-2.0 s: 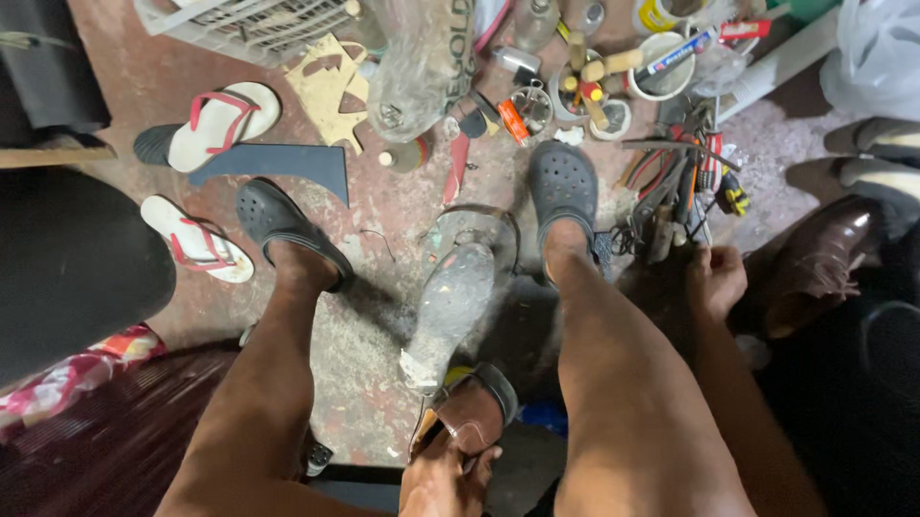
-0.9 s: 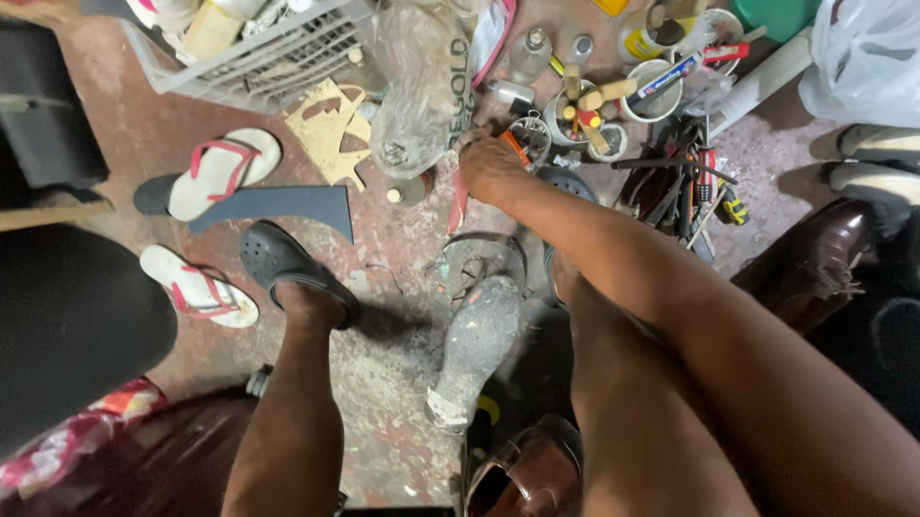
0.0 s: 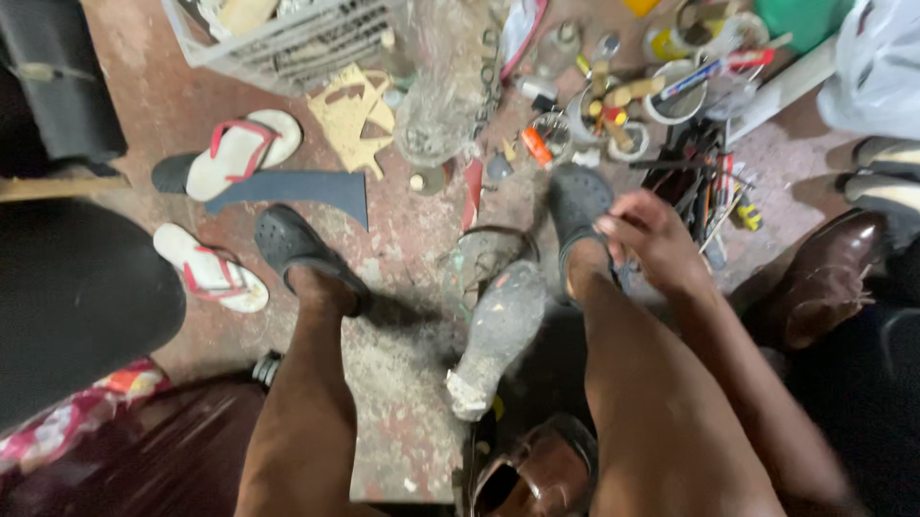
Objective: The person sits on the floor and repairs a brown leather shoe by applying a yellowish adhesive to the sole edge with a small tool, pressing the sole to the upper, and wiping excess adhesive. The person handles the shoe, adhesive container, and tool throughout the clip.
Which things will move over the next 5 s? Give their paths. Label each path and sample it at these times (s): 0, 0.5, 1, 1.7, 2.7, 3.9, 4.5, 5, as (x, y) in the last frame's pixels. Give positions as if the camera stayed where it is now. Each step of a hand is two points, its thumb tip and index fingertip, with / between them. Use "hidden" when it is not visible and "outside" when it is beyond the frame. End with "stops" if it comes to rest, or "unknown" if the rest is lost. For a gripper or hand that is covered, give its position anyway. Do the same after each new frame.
brown leather shoe: (538, 471) (526, 462) (526, 460) outside outside outside outside outside
small glass jar of yellow adhesive: (627, 141) (627, 141) (641, 132) (824, 319) outside outside outside outside
small dark flat knife tool: (587, 170) (722, 199) hidden hidden outside (917, 445) outside outside
left hand: (322, 235)/(336, 241) (323, 227)/(340, 232) (418, 305)/(407, 306) outside outside outside outside outside
right hand: (602, 224)/(604, 218) (687, 220)/(688, 209) (626, 147)/(655, 121) (806, 340)/(844, 288) outside (808, 450)/(868, 435) outside outside

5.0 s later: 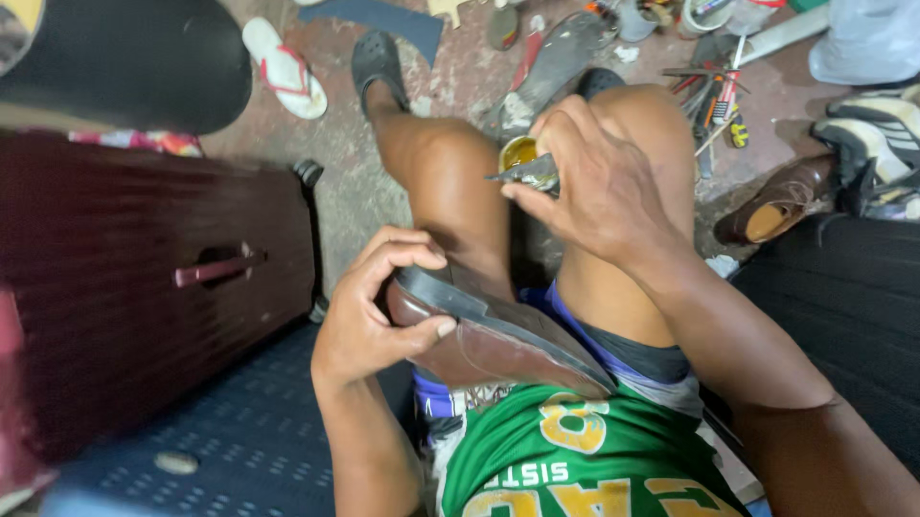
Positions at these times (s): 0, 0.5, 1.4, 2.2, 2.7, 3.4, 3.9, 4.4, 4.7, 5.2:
brown leather shoe: (489, 333) (440, 306) (444, 281) (446, 272) (445, 273) (454, 289) (464, 289) stops
small dark flat knife tool: (523, 172) (565, 273) (535, 251) (533, 251) hidden hidden hidden hidden hidden hidden
left hand: (451, 328)/(437, 264) (378, 291)/(352, 236) (468, 296)/(428, 266) (473, 293)/(445, 265) (461, 283)/(421, 267) (440, 270)/(412, 253) (448, 281)/(430, 257) (457, 291)/(427, 264) (454, 285)/(428, 259) (450, 288)/(427, 257)
right hand: (514, 193)/(545, 140) (525, 303)/(561, 281) (506, 272)/(491, 238) (507, 269)/(518, 246) (486, 294)/(509, 241) (485, 279)/(509, 241) (500, 271)/(518, 239) (497, 289)/(499, 237) (492, 295)/(494, 240) (499, 280)/(499, 237)

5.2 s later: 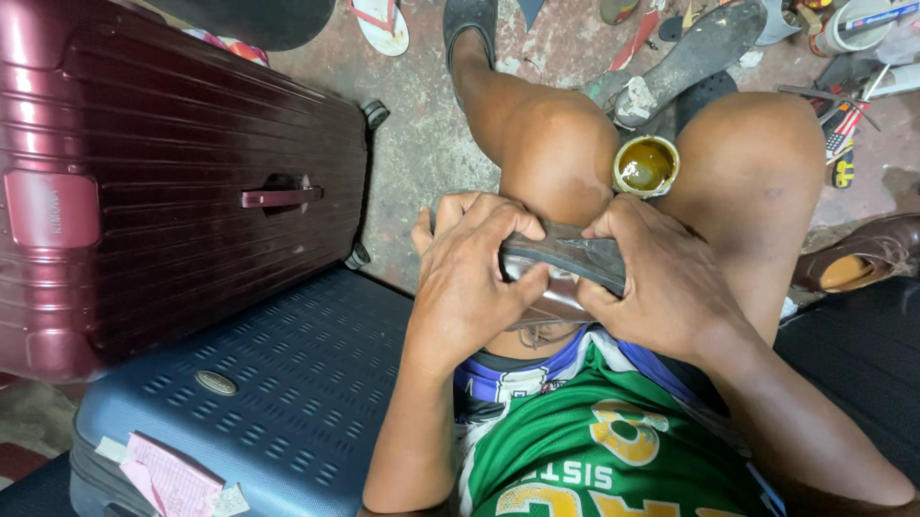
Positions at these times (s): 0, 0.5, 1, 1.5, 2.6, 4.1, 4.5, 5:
brown leather shoe: (553, 276) (551, 279) (555, 276) (580, 271) (573, 270) (578, 275) (577, 280) (573, 271)
small dark flat knife tool: hidden hidden hidden (755, 184) (668, 161) (817, 187) (666, 285) (624, 268)
left hand: (546, 274)/(533, 236) (543, 259)/(531, 234) (552, 254)/(541, 231) (527, 254)/(509, 194) (525, 253)/(509, 157) (550, 236)/(513, 181) (550, 245)/(515, 186) (555, 243)/(524, 179)
right hand: (589, 276)/(601, 231) (584, 265)/(605, 229) (587, 268)/(608, 232) (748, 211)/(731, 188) (662, 183)/(674, 141) outside/(873, 197) (657, 309)/(685, 263) (628, 301)/(643, 252)

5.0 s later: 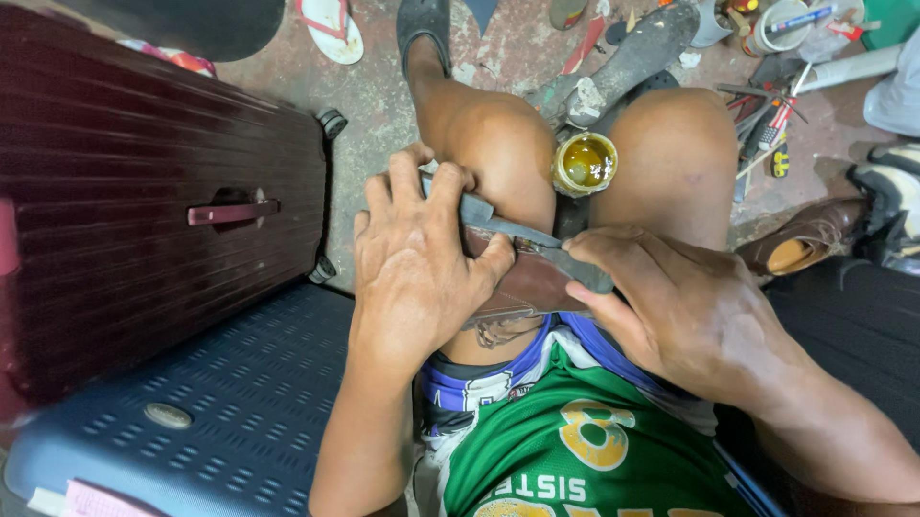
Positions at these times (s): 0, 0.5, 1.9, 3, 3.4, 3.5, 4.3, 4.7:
brown leather shoe: (520, 270) (524, 270) (510, 276) (545, 275) (533, 277) (531, 274) (525, 282) (510, 281)
small dark flat knife tool: (568, 264) (610, 286) (560, 272) (671, 173) (611, 148) (637, 141) (640, 257) (562, 266)
left hand: (501, 243)/(465, 180) (501, 241)/(463, 178) (484, 250)/(468, 186) stops
right hand: (575, 297)/(585, 247) (606, 315)/(631, 262) (562, 301)/(571, 255) (689, 189)/(695, 154) (611, 154)/(616, 130) (643, 138)/(644, 129) (675, 283)/(686, 246) (562, 286)/(584, 250)

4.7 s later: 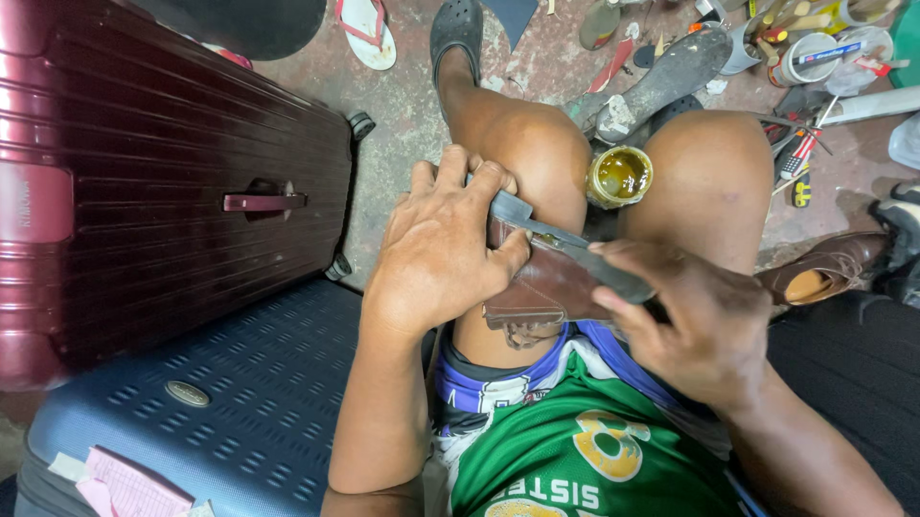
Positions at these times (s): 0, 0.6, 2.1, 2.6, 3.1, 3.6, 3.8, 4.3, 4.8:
brown leather shoe: (546, 279) (543, 281) (572, 276) (574, 265) (583, 253) (587, 249) (586, 250) (585, 258) (588, 260)
small dark flat knife tool: (601, 267) (581, 264) (657, 287) (652, 311) (658, 313) (662, 310) (641, 296) (741, 302) (712, 260)
left hand: (518, 242)/(509, 186) (509, 239)/(514, 187) (530, 215)/(534, 168) (519, 224)/(530, 177) (523, 226)/(534, 175) (557, 268)/(549, 180) (566, 275)/(553, 187) (571, 284)/(553, 190) (578, 275)/(563, 190)
right hand: (598, 288)/(625, 253) (578, 287)/(602, 249) (651, 322)/(678, 275) (649, 340)/(667, 290) (651, 346)/(667, 287) (649, 336)/(683, 288) (639, 328)/(666, 277) (781, 323)/(788, 280) (670, 291)/(706, 231)

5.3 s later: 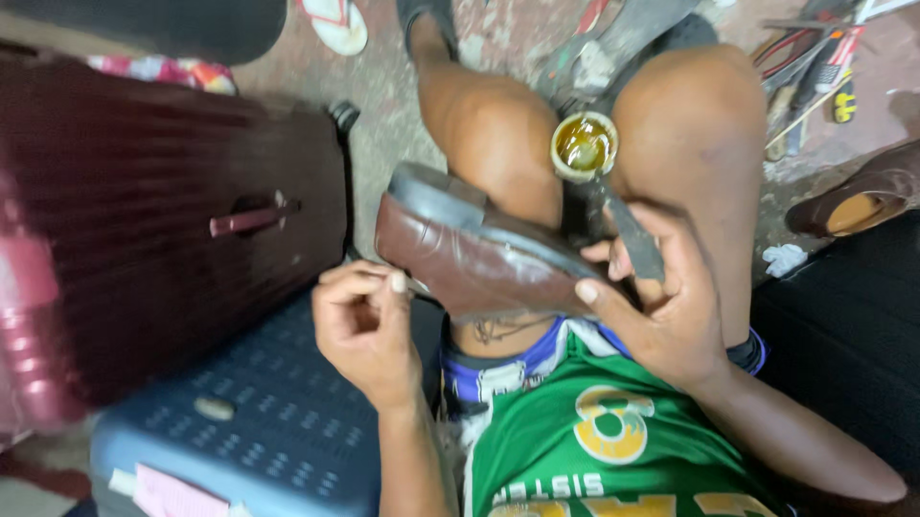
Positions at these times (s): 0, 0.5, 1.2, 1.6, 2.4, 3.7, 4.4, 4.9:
brown leather shoe: (486, 253) (489, 262) (483, 259) (482, 253) (486, 255) (489, 243) (516, 257) (633, 248)
small dark flat knife tool: (631, 234) (629, 229) (617, 230) (610, 231) (616, 224) (617, 204) (601, 222) (735, 215)
left hand: (401, 284)/(381, 291) (484, 277)/(460, 235) unknown
right hand: (587, 291)/(617, 220) (587, 285)/(617, 213) (576, 287)/(604, 219) (575, 283)/(599, 218) (580, 278)/(607, 214) (588, 243)/(607, 201) (594, 295)/(615, 210) (664, 275)/(708, 218)

